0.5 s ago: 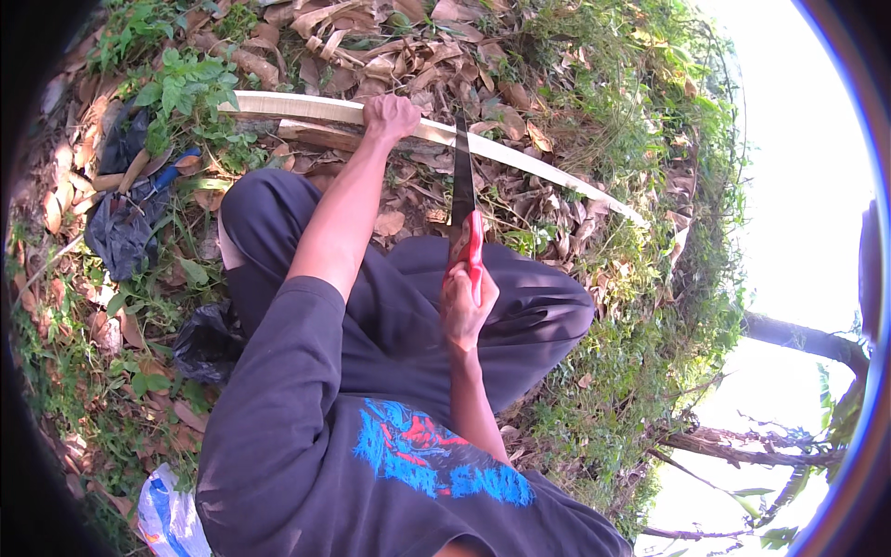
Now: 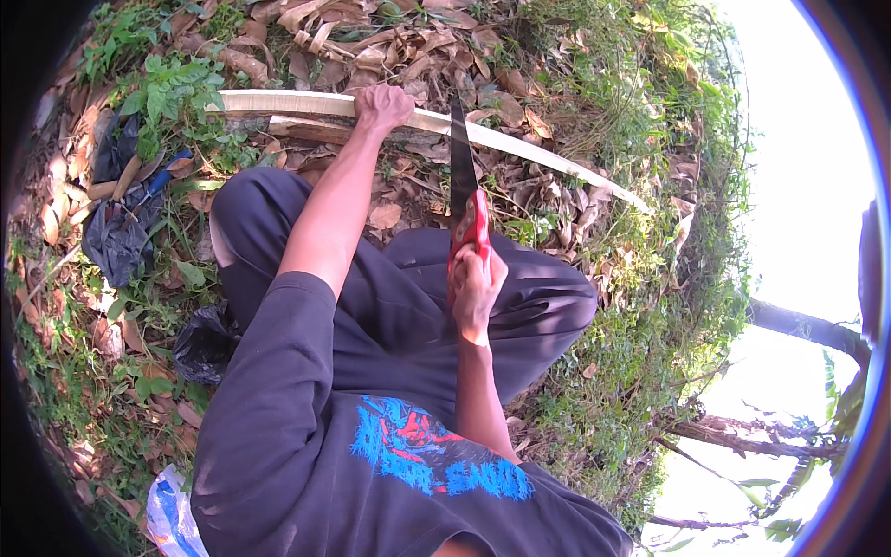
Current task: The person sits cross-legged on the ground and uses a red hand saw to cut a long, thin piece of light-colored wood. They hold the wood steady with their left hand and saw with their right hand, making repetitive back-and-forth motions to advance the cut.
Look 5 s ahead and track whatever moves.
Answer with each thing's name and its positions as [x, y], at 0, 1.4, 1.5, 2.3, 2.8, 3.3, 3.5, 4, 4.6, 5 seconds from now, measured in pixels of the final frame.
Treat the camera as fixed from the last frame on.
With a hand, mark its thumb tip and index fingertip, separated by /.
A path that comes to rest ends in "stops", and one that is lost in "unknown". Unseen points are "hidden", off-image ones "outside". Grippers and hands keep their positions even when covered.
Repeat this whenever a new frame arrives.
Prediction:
red-handled hand saw: [466, 192] [465, 177] [479, 167] [465, 201] [462, 201] [481, 202] [481, 205] [450, 197] [437, 200] [439, 206]
long pale wood strip: [448, 125] [454, 126] [459, 133] [456, 130] [456, 126] [456, 126] [456, 126] [456, 131] [446, 139] [459, 158]
left hand: [405, 96]/[392, 112] [400, 95]/[392, 103] [417, 104]/[405, 115] [409, 102]/[401, 114] [420, 84]/[409, 83] [457, 259]/[442, 243] [460, 280]/[443, 249] [432, 265]/[424, 268] [422, 275]/[413, 282] [412, 278]/[411, 284]
right hand: [467, 245]/[460, 254] [457, 237]/[448, 247] [475, 211]/[465, 222] [460, 272]/[451, 274] [450, 263]/[442, 264] [467, 249]/[449, 251] [474, 258]/[453, 259] [571, 172]/[574, 158] [558, 180]/[564, 163] [555, 205]/[565, 198]

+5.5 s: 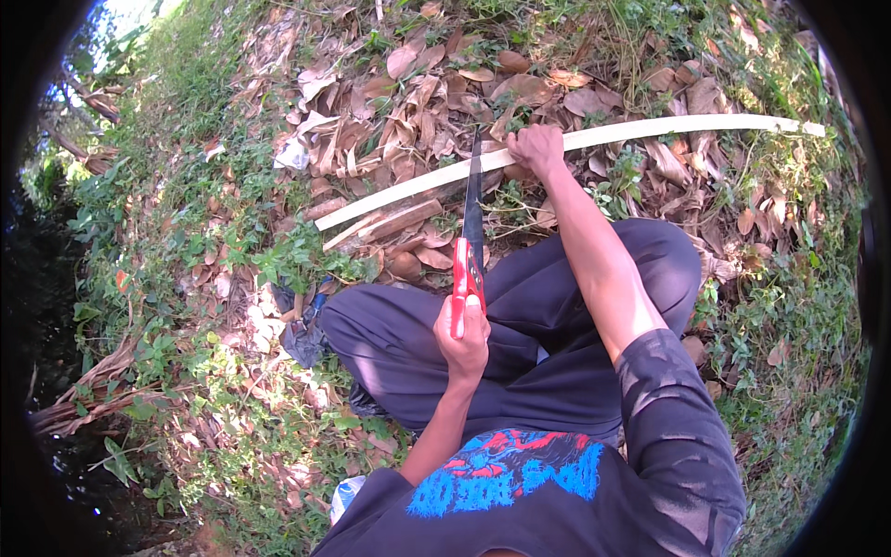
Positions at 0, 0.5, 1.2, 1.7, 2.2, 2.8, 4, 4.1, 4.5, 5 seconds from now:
red-handled hand saw: [469, 234] [472, 216] [477, 218] [470, 186] [465, 187] [463, 216] [464, 248] [439, 231] [455, 230] [387, 263]
long pale wood strip: [546, 145] [549, 142] [547, 144] [542, 147] [537, 147] [544, 139] [544, 141] [541, 130] [557, 147] [567, 145]
left hand: [473, 297]/[476, 308] [476, 284]/[478, 293] [482, 281]/[486, 287] [475, 241]/[476, 255] [474, 246]/[470, 259] [466, 263]/[467, 268] [461, 279]/[467, 271] [444, 283]/[450, 283] [456, 296]/[455, 303] [392, 357]/[398, 359]
right hand: [517, 139]/[525, 148] [521, 135]/[532, 148] [520, 139]/[530, 152] [515, 137]/[525, 151] [511, 140]/[522, 152] [508, 138]/[518, 144] [515, 123]/[520, 125] [512, 118]/[521, 120] [522, 138]/[530, 143] [534, 133]/[542, 139]

